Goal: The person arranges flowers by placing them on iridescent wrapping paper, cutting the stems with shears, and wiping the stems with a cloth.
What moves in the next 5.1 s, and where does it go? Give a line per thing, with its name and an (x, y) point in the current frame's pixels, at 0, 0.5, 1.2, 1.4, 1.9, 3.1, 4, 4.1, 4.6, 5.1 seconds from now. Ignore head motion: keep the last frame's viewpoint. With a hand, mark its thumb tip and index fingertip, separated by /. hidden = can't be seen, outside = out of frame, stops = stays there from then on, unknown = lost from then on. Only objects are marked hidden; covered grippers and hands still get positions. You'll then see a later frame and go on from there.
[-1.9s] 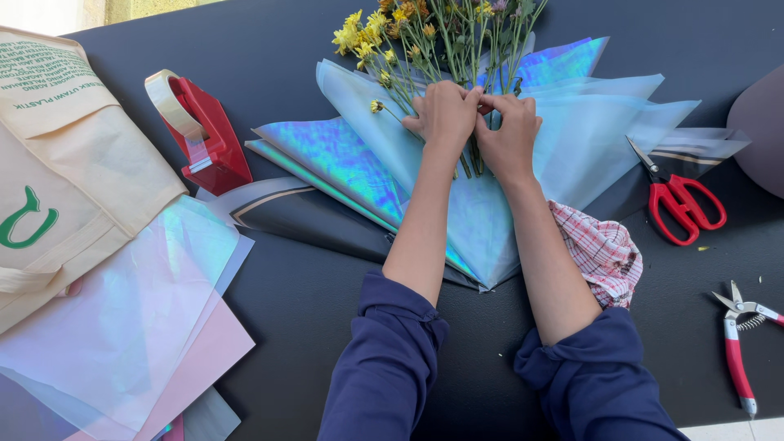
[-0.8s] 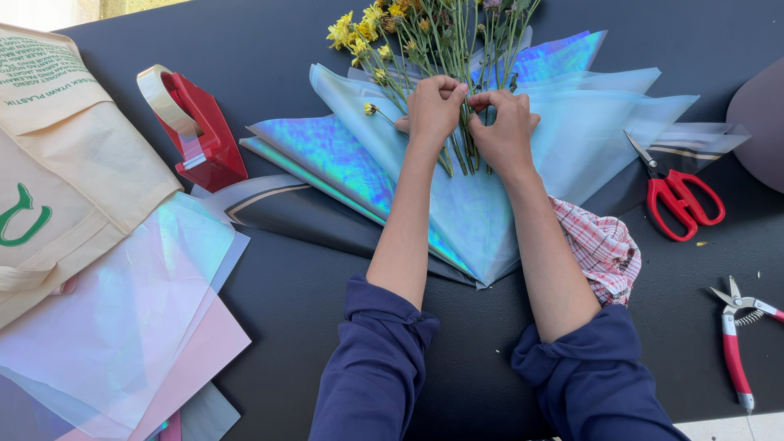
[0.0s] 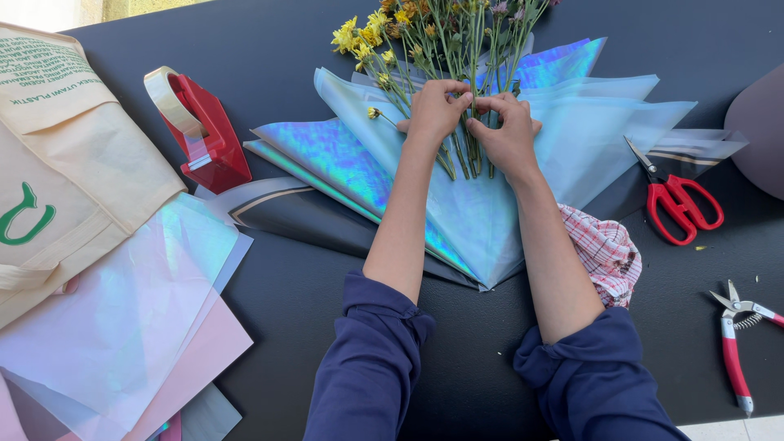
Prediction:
piece of clear tape: hidden hidden hidden hidden hidden hidden hidden hidden (163, 165) (198, 168)
left hand: (469, 94)/(470, 91) (463, 87)/(470, 101) (476, 93)/(473, 99) (481, 89)/(482, 102) (448, 121)/(455, 110) (464, 141)/(466, 137) (196, 176)/(159, 154) (194, 178)/(153, 154) (173, 182)/(156, 161) (190, 174)/(204, 175)
right hand: (469, 121)/(466, 108) (469, 120)/(472, 107) (466, 113)/(467, 107) (471, 108)/(477, 99) (496, 97)/(491, 102) (481, 150)/(487, 147) (205, 141)/(206, 137) (189, 141)/(196, 147) (161, 156)/(169, 170) (200, 167)/(204, 169)

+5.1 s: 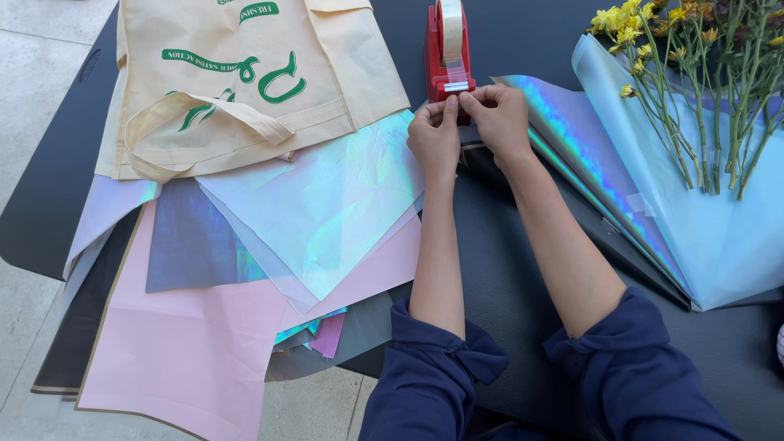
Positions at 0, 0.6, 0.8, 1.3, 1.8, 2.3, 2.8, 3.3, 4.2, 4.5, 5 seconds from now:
piece of clear tape: (458, 96) (590, 78) (767, 114) (768, 170) (745, 171) (735, 175) (730, 179) (729, 181) (720, 183) stops
left hand: (455, 97)/(454, 105) (541, 81)/(538, 80) (715, 128)/(720, 127) (737, 163)/(746, 159) (730, 174)/(740, 171) (731, 172)/(740, 183) (728, 174)/(735, 185) (719, 172)/(734, 178) (703, 180)/(717, 173) (693, 184)/(704, 182) (715, 172)/(707, 168)
right hand: (460, 95)/(460, 98) (637, 69)/(629, 77) outside outside (751, 182)/(744, 188) (738, 182)/(735, 186) (727, 193)/(727, 191) (718, 196)/(753, 164) (734, 199)/(723, 195) (727, 201)/(720, 192) (736, 201)/(729, 196)

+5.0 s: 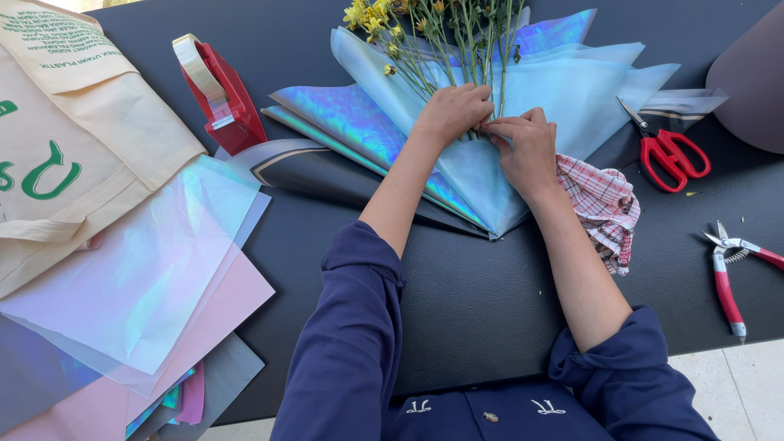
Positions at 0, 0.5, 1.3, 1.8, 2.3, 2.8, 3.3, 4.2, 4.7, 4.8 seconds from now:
left hand: (483, 115)/(472, 115) (490, 114)/(477, 109) (457, 113)/(469, 113) (475, 107)/(472, 111) (473, 112)/(478, 108) (472, 137)/(476, 114) (584, 149)/(580, 124) (686, 144)/(705, 115) outside outside
right hand: (492, 136)/(484, 134) (493, 134)/(485, 136) (513, 149)/(481, 126) (503, 154)/(482, 129) (502, 160)/(481, 130) (495, 147)/(481, 130) (606, 169)/(633, 150) (708, 127)/(703, 108) outside outside

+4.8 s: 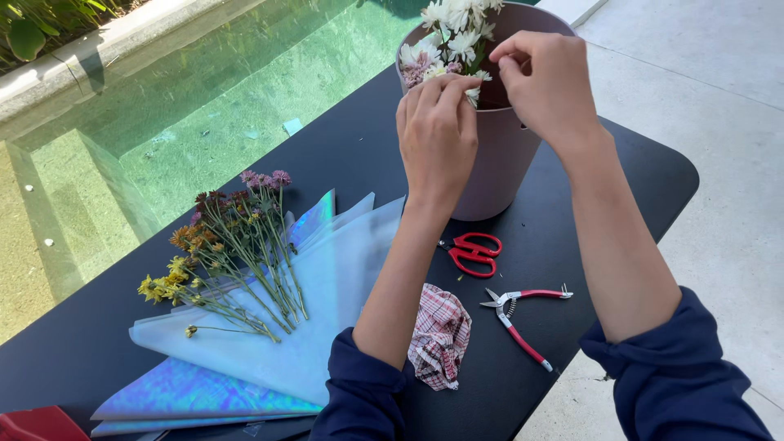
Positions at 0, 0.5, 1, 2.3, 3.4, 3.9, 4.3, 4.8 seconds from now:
branched stem with pale pink flowers: (419, 70) (445, 77) (488, 59) (456, 144) (630, 355) (672, 375) (668, 377) (630, 375)
left hand: (460, 99)/(478, 81) (425, 67)/(439, 67) (498, 72)/(498, 80) (468, 143)/(479, 127) (625, 342)/(630, 341) (663, 360)/(665, 361) (662, 364)/(663, 363) (628, 362)/(631, 362)
right hand: (506, 57)/(490, 65) (442, 89)/(451, 97) outside/(482, 6) (505, 151)/(501, 144) outside outside outside outside

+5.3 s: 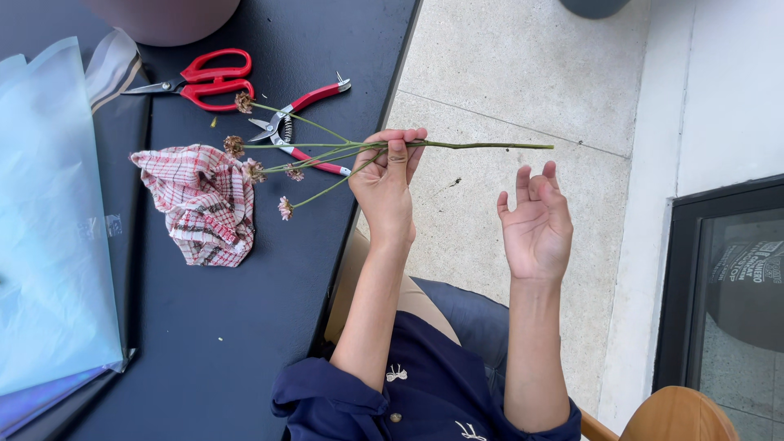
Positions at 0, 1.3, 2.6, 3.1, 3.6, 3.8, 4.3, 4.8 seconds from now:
red and white plaid cloth: (198, 202) (198, 202) (198, 202) (198, 202) (198, 202) (198, 202) (198, 202) (195, 166)
pruning shears with red and white handles: (287, 130) (280, 130) (447, 168) (448, 172) (453, 171) (421, 163) (239, 144) (147, 168)
branched stem with pale pink flowers: (386, 145) (107, 116) (289, 129) (295, 131) (299, 134) (257, 126) outside outside
left hand: (395, 135)/(401, 134) (162, 109)/(177, 97) (328, 125)/(337, 125) (331, 125)/(342, 124) (342, 131)/(352, 129) (305, 119)/(314, 114) (43, 153)/(57, 135) (6, 153)/(44, 139)
right hand: (546, 183)/(549, 164) (274, 183)/(285, 88) (439, 185)/(431, 177) (442, 186)/(433, 180) (450, 172)/(440, 187) (400, 163)/(420, 156) (236, 167)/(274, 105) (173, 148)/(154, 144)

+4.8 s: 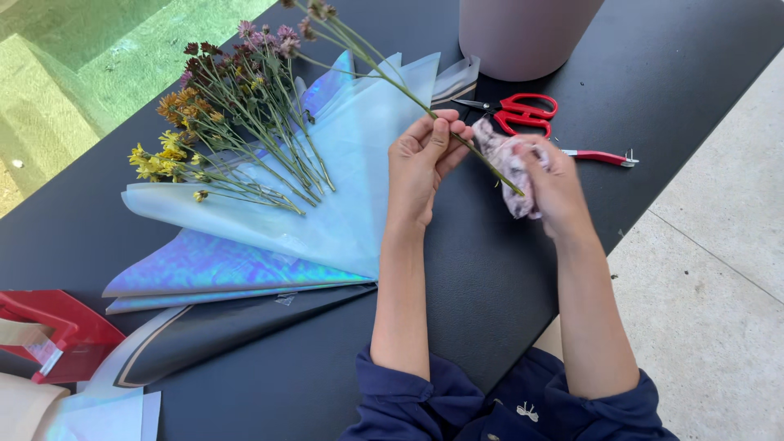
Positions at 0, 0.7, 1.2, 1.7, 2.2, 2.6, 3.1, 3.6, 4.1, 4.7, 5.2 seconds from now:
red and white plaid cloth: (512, 169) (482, 175) (481, 214) (473, 244) (477, 200) (481, 214) (537, 147) (509, 149) (491, 194) (477, 244) (448, 293)
branched stem with pale pink flowers: (410, 96) (454, 99) (458, 108) (429, 110) (453, 107) (463, 103) (466, 108) (494, 100) (471, 101) (431, 106) (364, 139)
left hand: (443, 118)/(455, 117) (475, 127)/(487, 129) (464, 124)/(484, 131) (446, 127)/(455, 123) (466, 130)/(479, 125) (472, 116)/(483, 108) (474, 114)/(495, 116) (500, 129)/(510, 110) (478, 116)/(495, 105) (432, 111)/(450, 99) (368, 149)/(386, 134)
right hand: (517, 152)/(503, 144) (483, 133)/(466, 141) (482, 183)/(478, 195) (470, 217)/(469, 224) (466, 176)/(471, 173) (469, 192)/(478, 203) (569, 127)/(551, 98) (516, 116)/(507, 111) (485, 160)/(481, 159) (475, 241)/(481, 213) (440, 299)/(437, 285)

